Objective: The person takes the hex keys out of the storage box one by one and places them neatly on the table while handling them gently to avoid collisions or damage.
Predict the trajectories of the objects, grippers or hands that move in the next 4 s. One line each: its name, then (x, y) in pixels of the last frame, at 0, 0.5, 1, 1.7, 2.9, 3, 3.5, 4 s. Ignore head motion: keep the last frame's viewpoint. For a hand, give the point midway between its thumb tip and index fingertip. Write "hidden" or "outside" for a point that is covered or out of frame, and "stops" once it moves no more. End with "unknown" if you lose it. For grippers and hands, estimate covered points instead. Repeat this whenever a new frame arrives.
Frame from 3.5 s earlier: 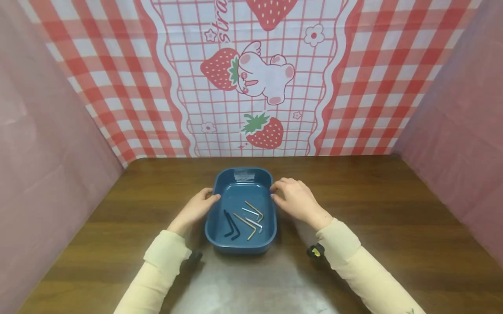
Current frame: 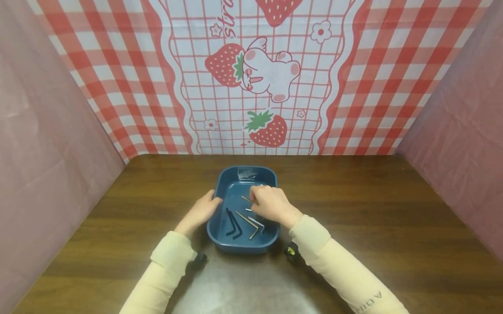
gold hex key: (251, 201) (252, 196) (260, 190) (282, 185) (296, 197) (296, 198) (295, 204) (295, 208)
right hand: (259, 202) (259, 197) (266, 191) (287, 185) (300, 195) (300, 196) (299, 201) (299, 205)

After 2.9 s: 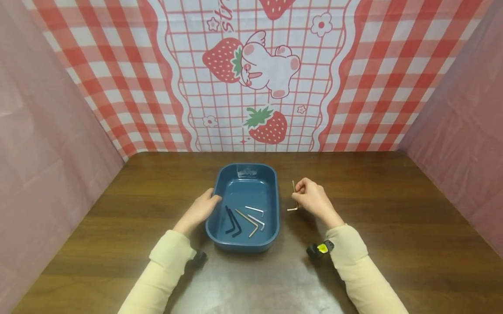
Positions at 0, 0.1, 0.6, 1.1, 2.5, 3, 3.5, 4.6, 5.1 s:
gold hex key: (296, 195) (296, 196) (294, 203) (295, 206) (293, 210) stops
right hand: (300, 192) (300, 194) (299, 199) (299, 203) (298, 205) (297, 204) (297, 199) (272, 184) (256, 194)

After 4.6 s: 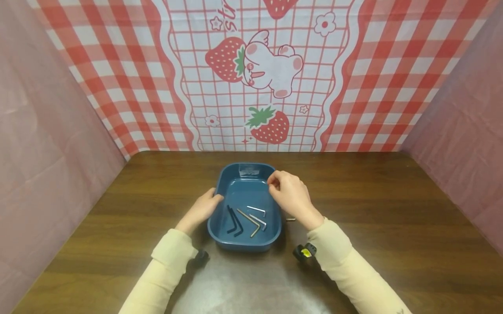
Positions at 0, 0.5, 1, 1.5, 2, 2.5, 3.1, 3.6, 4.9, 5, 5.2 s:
small silver hex key: (258, 208) (258, 208) (258, 208) (250, 208) (251, 211) (252, 214) (252, 209) (252, 204) (265, 188) (267, 186) (273, 183)
right hand: (274, 184) (258, 194) (254, 204) (256, 207) (258, 207) (260, 208) (258, 205) (256, 200) (268, 184) (271, 183) (277, 180)

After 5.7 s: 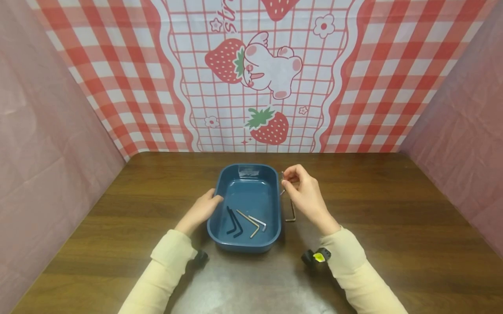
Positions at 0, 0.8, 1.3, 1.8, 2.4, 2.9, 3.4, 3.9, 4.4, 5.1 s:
small silver hex key: (284, 182) (297, 182) (303, 185) (306, 194) (304, 205) (303, 209) stops
right hand: (289, 178) (300, 175) (306, 179) (310, 188) (309, 199) (308, 205) (308, 205) (307, 205) (308, 204) (301, 191)

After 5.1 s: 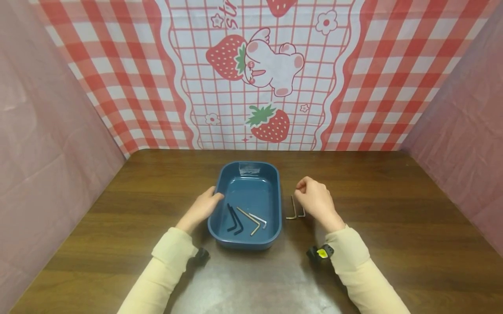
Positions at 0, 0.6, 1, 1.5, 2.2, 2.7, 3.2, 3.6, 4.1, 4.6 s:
thicker silver hex key: (259, 218) (259, 218) (259, 218) (259, 218) (253, 218) (253, 220) (253, 221) (253, 221) (252, 214) (262, 199)
right hand: (302, 189) (283, 187) (263, 197) (256, 212) (261, 217) (262, 219) (264, 221) (261, 219) (256, 212) (264, 195)

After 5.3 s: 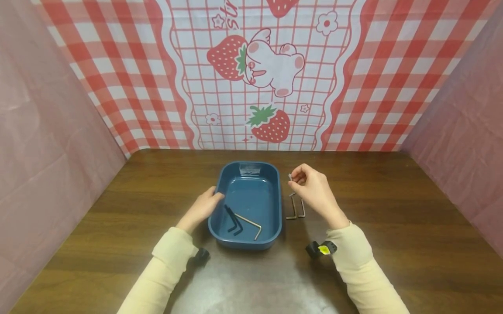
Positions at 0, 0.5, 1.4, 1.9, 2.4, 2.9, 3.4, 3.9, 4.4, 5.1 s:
thicker silver hex key: (293, 185) (304, 192) (312, 203) (313, 206) (312, 206) (312, 207) (312, 208) (312, 211) (312, 211) hidden
right hand: (295, 180) (307, 186) (316, 197) (316, 199) (316, 201) (316, 202) (316, 202) (316, 197) (302, 188) (274, 190)

